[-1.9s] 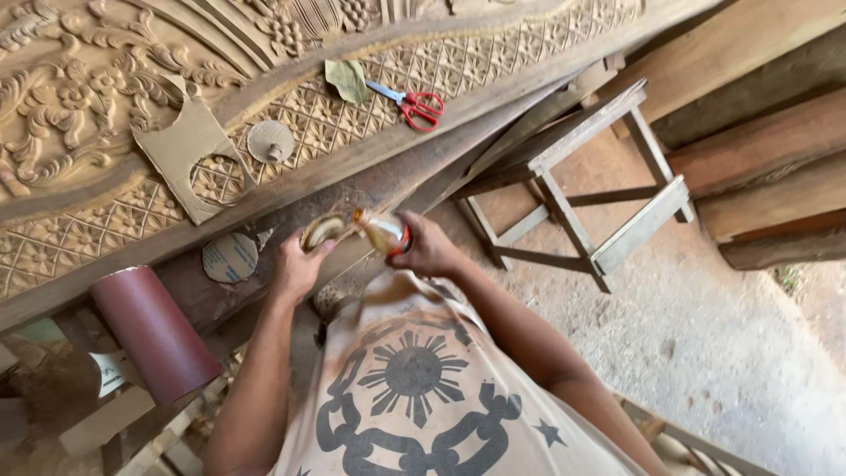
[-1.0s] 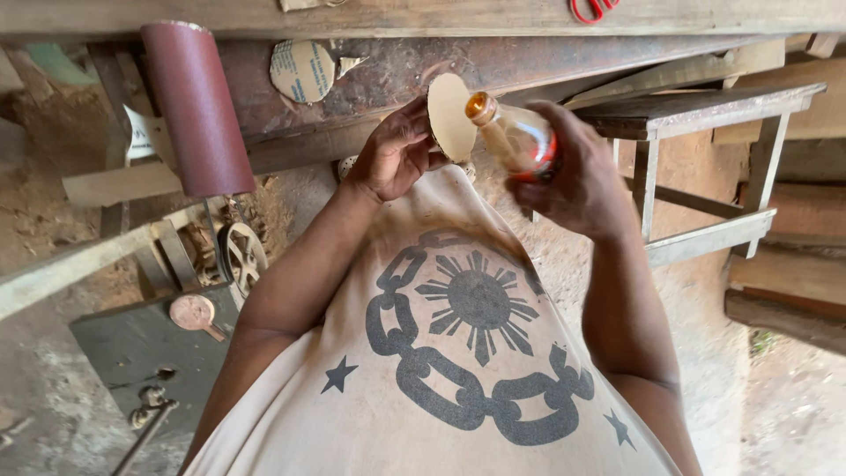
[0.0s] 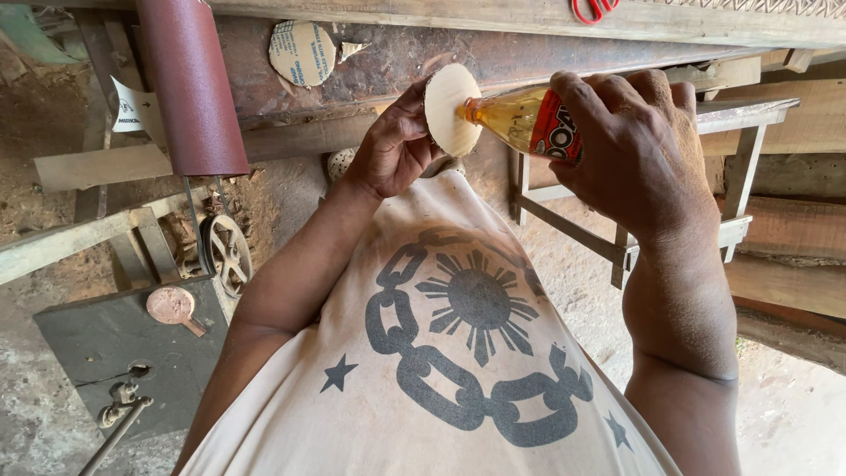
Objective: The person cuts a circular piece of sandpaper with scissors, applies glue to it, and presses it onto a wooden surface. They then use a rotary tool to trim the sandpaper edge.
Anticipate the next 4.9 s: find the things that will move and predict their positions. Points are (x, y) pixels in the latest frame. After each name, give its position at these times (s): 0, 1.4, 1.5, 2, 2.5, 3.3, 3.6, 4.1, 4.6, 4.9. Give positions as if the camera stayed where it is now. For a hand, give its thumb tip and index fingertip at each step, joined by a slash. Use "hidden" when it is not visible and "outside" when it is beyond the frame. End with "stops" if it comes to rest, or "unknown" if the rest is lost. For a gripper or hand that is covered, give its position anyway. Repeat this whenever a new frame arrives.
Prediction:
glue bottle with red label: (531, 122) (522, 109) (520, 108) (516, 109) (516, 109) (511, 112) stops
left hand: (423, 125)/(441, 77) (436, 112)/(451, 84) (431, 109)/(448, 84) (425, 105)/(453, 85) (423, 103)/(452, 83) (418, 103)/(447, 84) (419, 103)/(447, 84) (415, 107)/(443, 86) stops
right hand: (555, 160)/(555, 77) (556, 125)/(533, 60) (556, 121)/(531, 60) (554, 121)/(527, 58) (548, 120)/(525, 59) (543, 124)/(524, 65) (544, 124)/(523, 66) (542, 132)/(522, 69) (537, 134)/(521, 70) (536, 138)/(518, 69)

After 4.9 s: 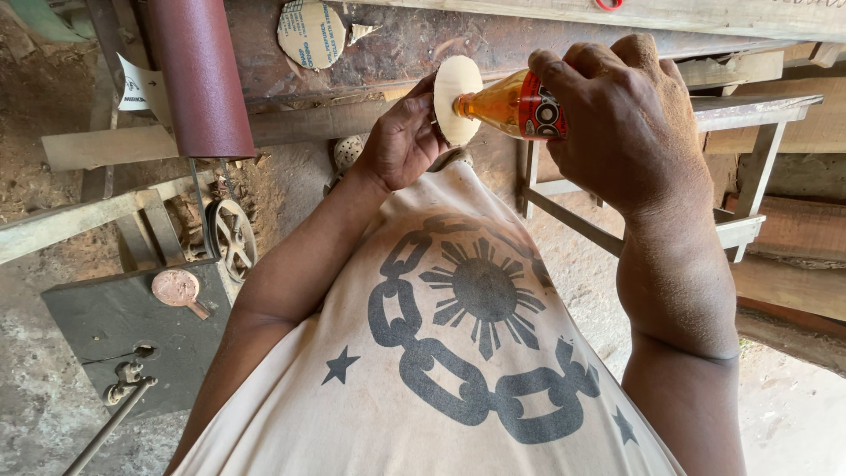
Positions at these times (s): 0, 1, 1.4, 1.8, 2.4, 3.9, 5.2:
glue bottle with red label: (521, 104) (526, 101) (531, 95) (536, 95) (540, 91) (537, 122) (524, 117)
left hand: (423, 95)/(452, 71) (427, 93)/(448, 66) (427, 95)/(446, 62) (427, 95)/(446, 59) (440, 103)/(460, 65) (403, 102)/(442, 67) (436, 118)/(458, 76)
right hand: (549, 127)/(534, 55) (556, 134)/(539, 55) (566, 139)/(553, 49) (569, 136)/(558, 47) (574, 126)/(573, 49) (540, 160)/(559, 92) (526, 165)/(555, 87)

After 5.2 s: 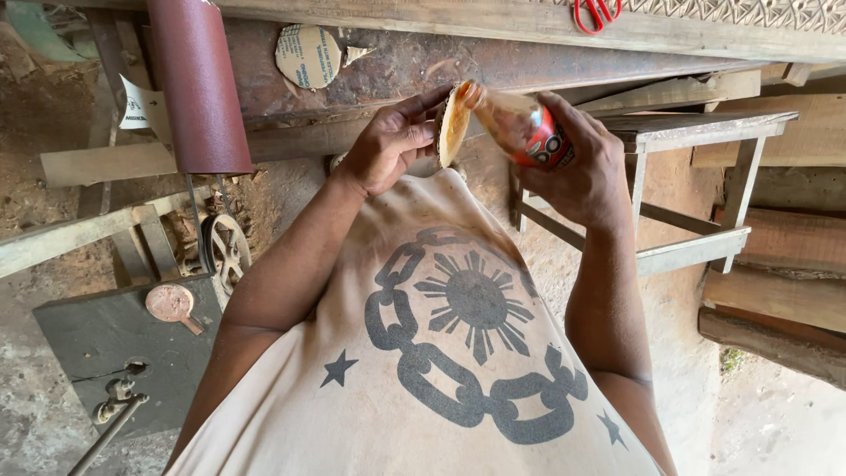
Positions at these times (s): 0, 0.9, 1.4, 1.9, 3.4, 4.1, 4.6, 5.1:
glue bottle with red label: (517, 127) (524, 151) (513, 144) (513, 128) (500, 135) (432, 54) stops
round sanding pad with tan face: (452, 124) (438, 113) (431, 107) (444, 111) (409, 109) (363, 135) (363, 134) (306, 156)
left hand: (432, 130)/(452, 90) (399, 109)/(432, 86) (398, 100)/(426, 75) (416, 107)/(439, 74) (406, 129)/(411, 84) (326, 130)/(353, 109) (320, 133)/(350, 111) (272, 170)/(287, 142)
right hand: (520, 173)/(545, 98) (523, 189)/(545, 114) (518, 177)/(534, 110) (513, 172)/(537, 96) (500, 178)/(500, 114) (414, 73)/(435, 28) outside outside

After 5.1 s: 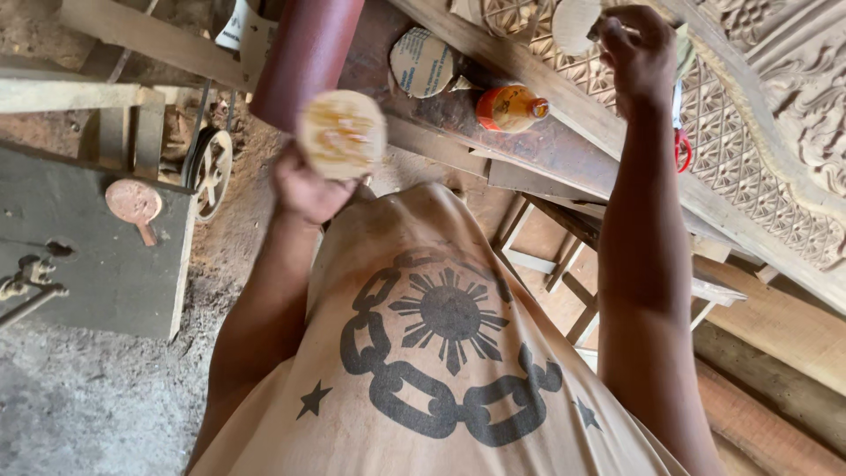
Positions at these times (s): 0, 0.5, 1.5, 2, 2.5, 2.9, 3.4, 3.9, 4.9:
round sanding pad with tan face: (341, 135) (301, 89) (493, 211) (517, 238) (541, 257) (577, 259) (574, 242) (617, 199) (285, 434)
cardboard disc with blue print: (422, 62) (422, 62) (422, 62) (422, 62) (422, 62) (422, 62) (470, 104) (448, 322) outside
small brown bottle stopper: (598, 28) (542, 109) (545, 120) (545, 120) (545, 120) (545, 120) (545, 120) hidden hidden
left hand: (301, 132)/(330, 112) (255, 97)/(294, 73) (479, 175)/(503, 193) (512, 204)/(530, 228) (523, 223)/(540, 230) (425, 110)/(416, 96) (418, 88)/outside (438, 210)/(458, 190) outside
right hand: (604, 13)/(599, 9) (550, 110)/(550, 99) (539, 244)/(537, 235) (528, 267)/(530, 250) (571, 281)/(545, 237) (599, 282)/(581, 238) (597, 269)/(583, 213) (654, 209)/(614, 165) (274, 431)/(267, 439)

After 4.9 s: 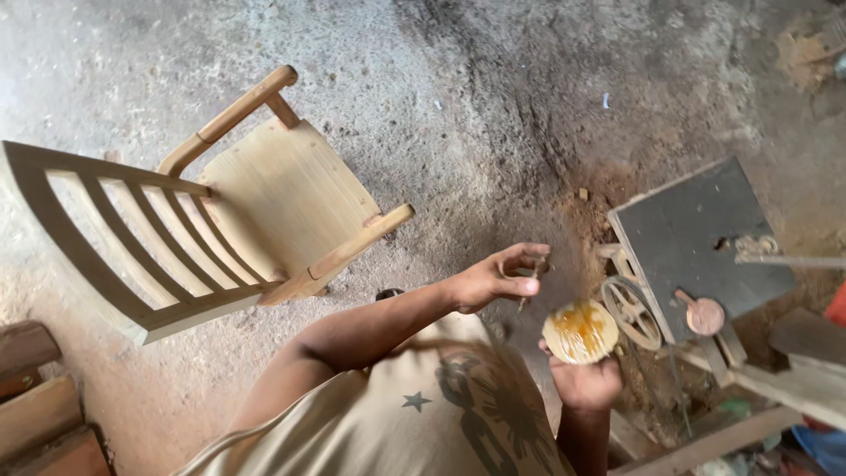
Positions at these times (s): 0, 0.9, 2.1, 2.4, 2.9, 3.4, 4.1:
round sanding pad with tan face: (580, 332) (573, 26) outside outside outside outside outside
cardboard disc with blue print: (531, 280) outside outside outside outside outside outside
left hand: (534, 288)/(548, 252) (569, 39)/outside outside outside outside outside outside
right hand: (613, 354)/(591, 315) (609, 6)/(563, 9) outside outside outside outside outside

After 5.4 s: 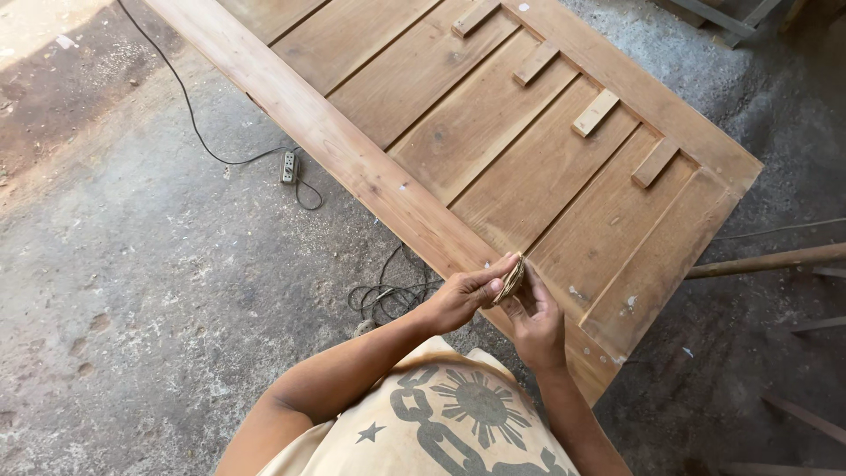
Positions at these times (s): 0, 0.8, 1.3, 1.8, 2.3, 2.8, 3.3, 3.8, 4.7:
round sanding pad with tan face: (513, 282) (514, 292) (523, 296) (519, 314) (596, 389) (632, 413) (612, 392) (639, 430) (625, 374)
cardboard disc with blue print: (506, 282) (507, 293) (521, 294) (515, 309) (578, 381) (606, 394) (622, 390) (648, 423) (575, 355)
left hand: (500, 285)/(516, 258) (500, 306)/(511, 274) (513, 305)/(534, 276) (503, 317)/(524, 294) (571, 378)/(589, 364) (602, 393)/(614, 376) (612, 399)/(636, 377) (614, 432)/(654, 435) (572, 349)/(594, 357)
right hand: (506, 291)/(521, 259) (506, 305)/(530, 267) (514, 304)/(533, 270) (503, 331)/(543, 301) (578, 385)/(635, 375) (604, 412)/(661, 396) (613, 399)/(613, 370) (650, 448)/(645, 414) (588, 380)/(651, 358)

